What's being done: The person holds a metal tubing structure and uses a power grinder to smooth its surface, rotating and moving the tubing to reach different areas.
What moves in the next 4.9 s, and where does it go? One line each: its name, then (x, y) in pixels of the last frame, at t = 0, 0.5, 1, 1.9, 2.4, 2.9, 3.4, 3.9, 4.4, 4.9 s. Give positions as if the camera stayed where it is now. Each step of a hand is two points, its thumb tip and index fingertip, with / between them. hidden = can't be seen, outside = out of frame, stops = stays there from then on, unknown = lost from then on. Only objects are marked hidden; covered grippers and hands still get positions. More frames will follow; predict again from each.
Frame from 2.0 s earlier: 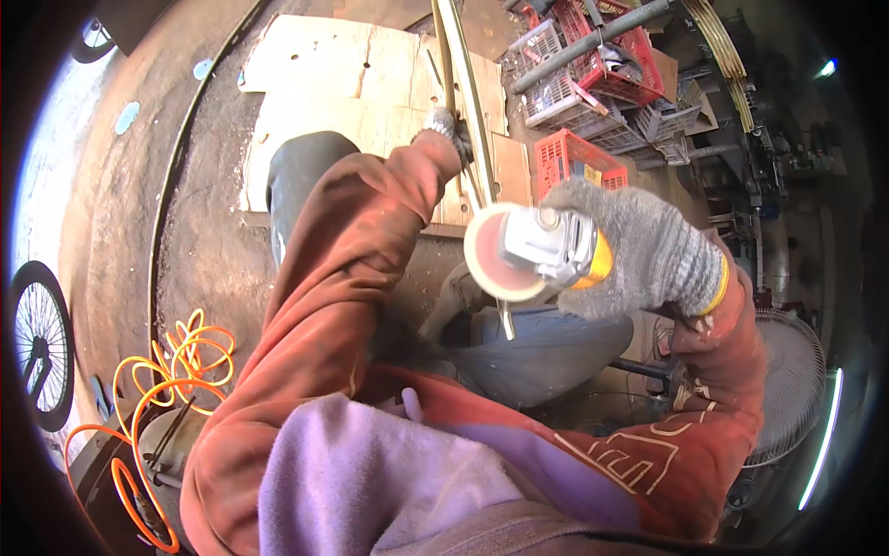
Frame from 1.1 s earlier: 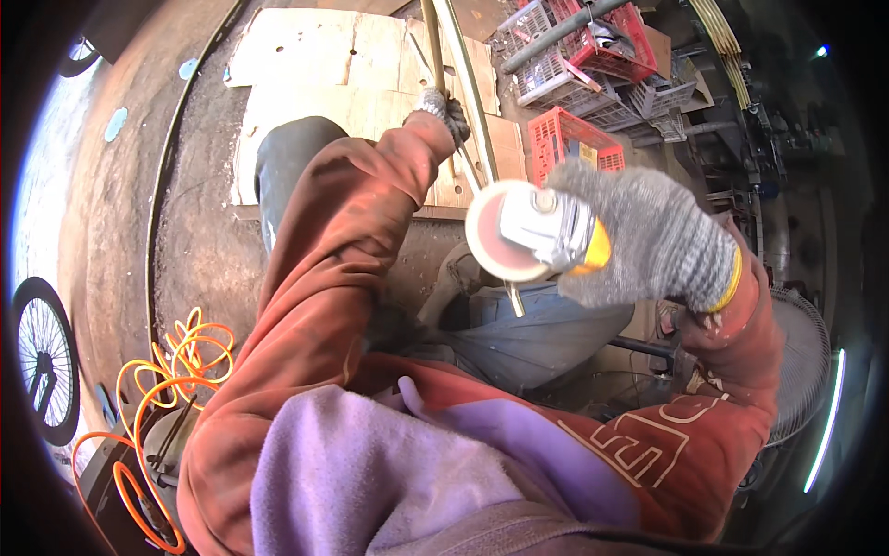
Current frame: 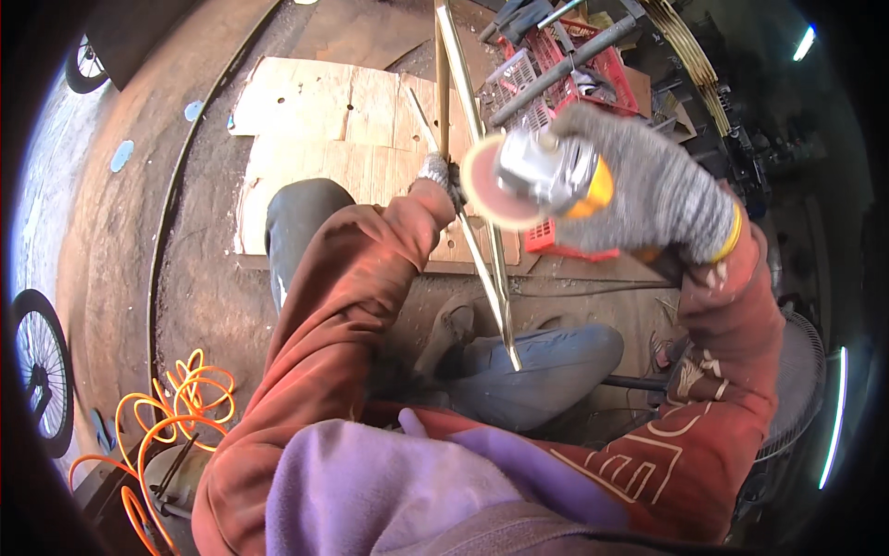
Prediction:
gold metal tubing frame: (471, 118) (472, 190) (415, 176) (395, 167) (400, 168) (397, 179) (406, 164) (433, 144) (417, 195) (443, 187)
yellow and silver angle grinder: (558, 177) (605, 266) (617, 260) (628, 255) (600, 268) (595, 271) (592, 270) (599, 266) (633, 205) (562, 151)
left hand: (442, 153)/(447, 164) (430, 148)/(427, 153) (427, 129)/(421, 142) (417, 120)/(429, 136) (398, 120)/(414, 138) (400, 121)/(420, 132) (406, 123)/(421, 138) (431, 126)/(435, 145) (462, 189)/(464, 203) (459, 202)/(462, 210)
right hand: (569, 221)/(559, 147) (606, 304)/(607, 234) unknown

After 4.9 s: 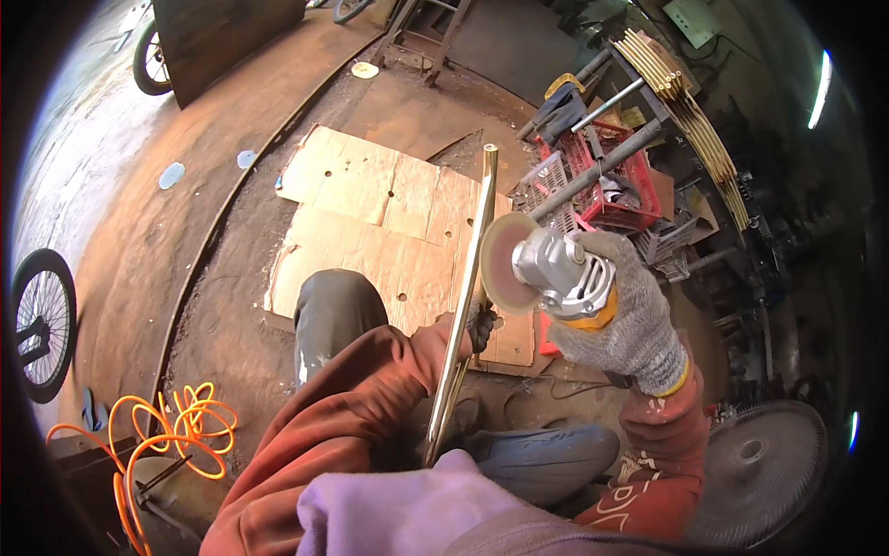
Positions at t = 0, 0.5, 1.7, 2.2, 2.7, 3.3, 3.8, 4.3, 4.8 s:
gold metal tubing frame: (468, 285) (424, 273) (493, 294) (486, 296) (479, 295) (475, 303) (497, 316) (522, 318) (523, 318)
yellow and silver angle grinder: (569, 278) (591, 300) (612, 254) (604, 256) (591, 267) (585, 276) (608, 280) (633, 284) (630, 278)
left hand: (481, 301)/(483, 309) (464, 257)/(475, 268) (518, 214)/(538, 218) (518, 215)/(538, 216) (518, 211)/(537, 209) (518, 215)/(537, 209) (532, 221)/(549, 213) (543, 227)/(567, 224) (561, 232)/(576, 223)
right hand: (557, 325)/(588, 241) (569, 354)/(603, 268) (597, 308)/(627, 215) (589, 309)/(616, 217) (586, 307)/(611, 216) (580, 324)/(601, 229) (597, 333)/(624, 239) (617, 334)/(649, 248) (622, 332)/(651, 246)

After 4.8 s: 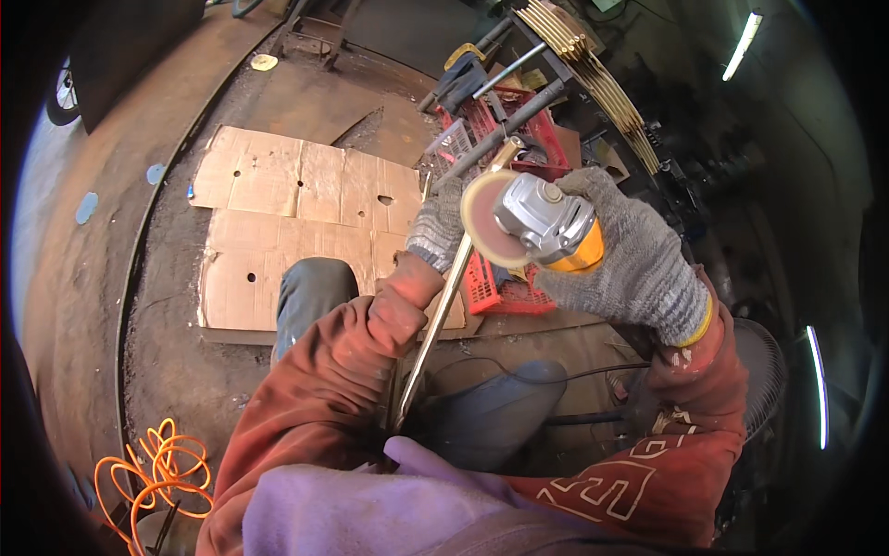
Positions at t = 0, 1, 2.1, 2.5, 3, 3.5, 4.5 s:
gold metal tubing frame: (453, 282) (483, 296) (491, 303) (498, 313) (493, 309) (508, 320) (528, 338)
yellow and silver angle grinder: (553, 227) (579, 244) (594, 251) (597, 263) (599, 273) (608, 271) (640, 333)
left hand: (478, 196)/(491, 186) (507, 216)/(522, 203) (522, 231)/(522, 216) (515, 235)/(524, 225) (516, 237)/(509, 218) (534, 250)/(541, 235) (545, 273)/(542, 260)
right hand: (554, 276)/(568, 196) (569, 290)/(590, 215) (578, 299)/(606, 223) (583, 309)/(612, 233) (590, 316)/(613, 248) (599, 318)/(625, 250) (626, 369)/(657, 317)

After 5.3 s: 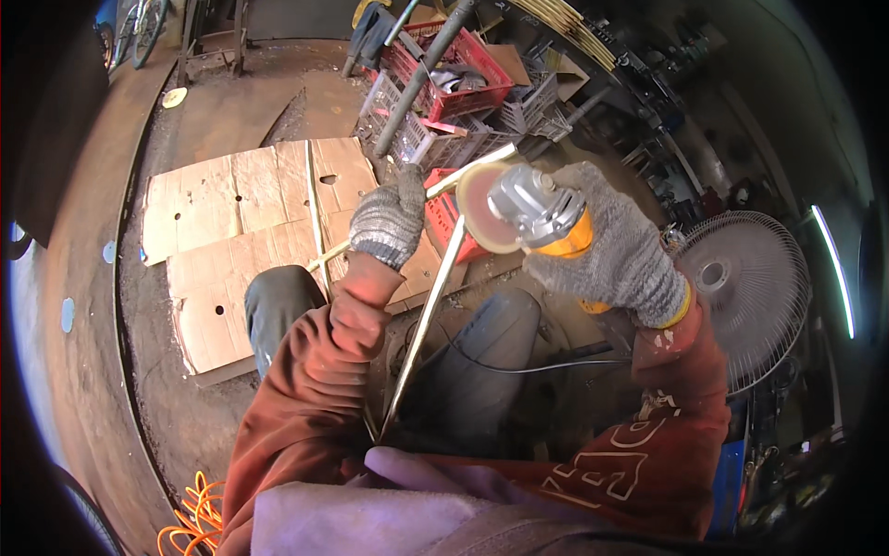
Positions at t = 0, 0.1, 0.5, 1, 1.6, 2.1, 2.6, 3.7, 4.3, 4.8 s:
gold metal tubing frame: (442, 275) (448, 275) (451, 278) (460, 277) (460, 281) (460, 289) (469, 292) (481, 301) (476, 305) (452, 275)
yellow and silver angle grinder: (545, 213) (547, 209) (551, 215) (563, 221) (562, 223) (558, 248) (555, 256) (554, 234) (559, 237) (547, 268)
left hand: (418, 171)/(411, 201) (425, 176)/(417, 205) (424, 180)/(418, 200) (439, 192)/(428, 194) (439, 192)/(431, 200) (439, 183)/(426, 212) (441, 204)/(435, 197) (450, 212)/(448, 199) (452, 208)/(446, 209) (424, 206)/(414, 193)
right hand: (536, 266)/(554, 187) (536, 263)/(557, 185) (545, 264)/(566, 189) (553, 267)/(575, 194) (552, 271)/(576, 202) (550, 291)/(571, 218) (550, 298)/(565, 228) (552, 276)/(566, 206) (557, 277)/(570, 211) (530, 314)/(551, 242)

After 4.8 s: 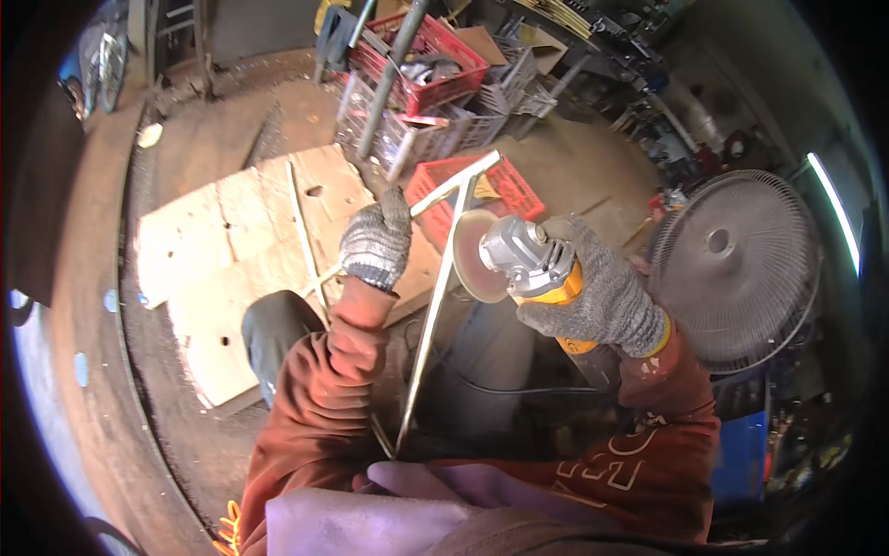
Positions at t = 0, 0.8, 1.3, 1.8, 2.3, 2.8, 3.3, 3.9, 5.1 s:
gold metal tubing frame: (442, 278) (365, 267) (361, 274) (346, 291) (291, 349) (335, 262) (276, 197) (311, 343) (350, 290)
yellow and silver angle grinder: (536, 264) (503, 209) (484, 223) (534, 238) (500, 257) (508, 261) (531, 264) (537, 275) (442, 233)
left hand: (402, 211)/(391, 198) (333, 210)/(329, 189) (330, 212)/(326, 188) (318, 221)/(316, 208) (315, 241)/(292, 220) (371, 331)/(332, 250) (178, 310)/(166, 298) (337, 75)/(317, 41) (321, 161)/(340, 142)
right hand: (524, 315)/(537, 234) (490, 267)/(515, 178) (479, 278)/(499, 186) (543, 205)/(518, 192) (553, 217)/(513, 209) (540, 227)/(495, 225) (570, 245)/(541, 227) (559, 253)/(525, 240) (451, 298)/(435, 186)

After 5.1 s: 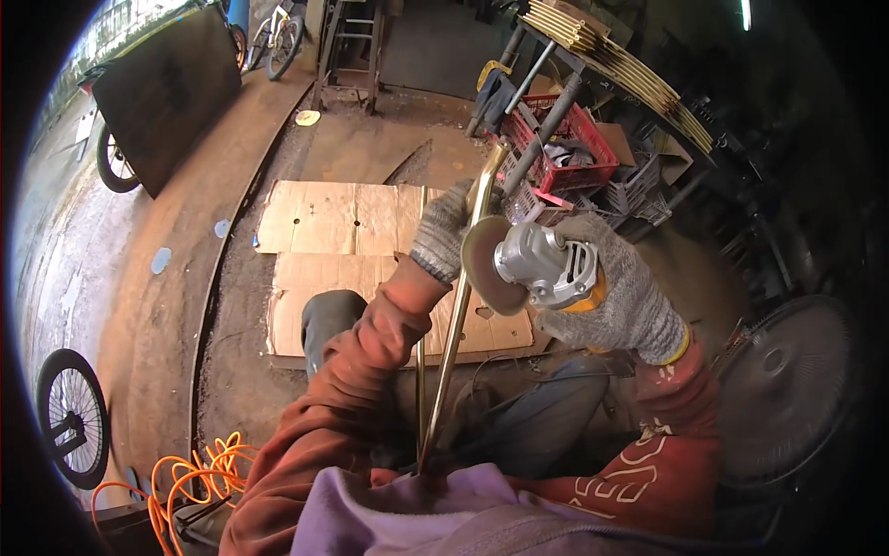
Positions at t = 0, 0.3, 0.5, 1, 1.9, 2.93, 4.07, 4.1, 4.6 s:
gold metal tubing frame: (461, 299) (470, 292) (477, 296) (477, 288) (484, 291) (520, 320) (545, 338) stops
yellow and silver angle grinder: (550, 268) (569, 228) (564, 236) (592, 229) (591, 232) (608, 280) (638, 278) stops
left hand: (476, 195)/(493, 187) (490, 207)/(499, 188) (509, 220)/(516, 199) (499, 219)/(501, 195) (506, 216)/(510, 194) (546, 232)/(553, 217) (576, 258)/(570, 238) (577, 260)/(572, 239) (573, 254)/(568, 233)
right hand: (540, 320)/(555, 234) (560, 289)/(578, 199) (563, 292)/(585, 200) (581, 281)/(605, 199) (577, 285)/(609, 196) (603, 331)/(620, 248) (623, 324)/(649, 251) stops

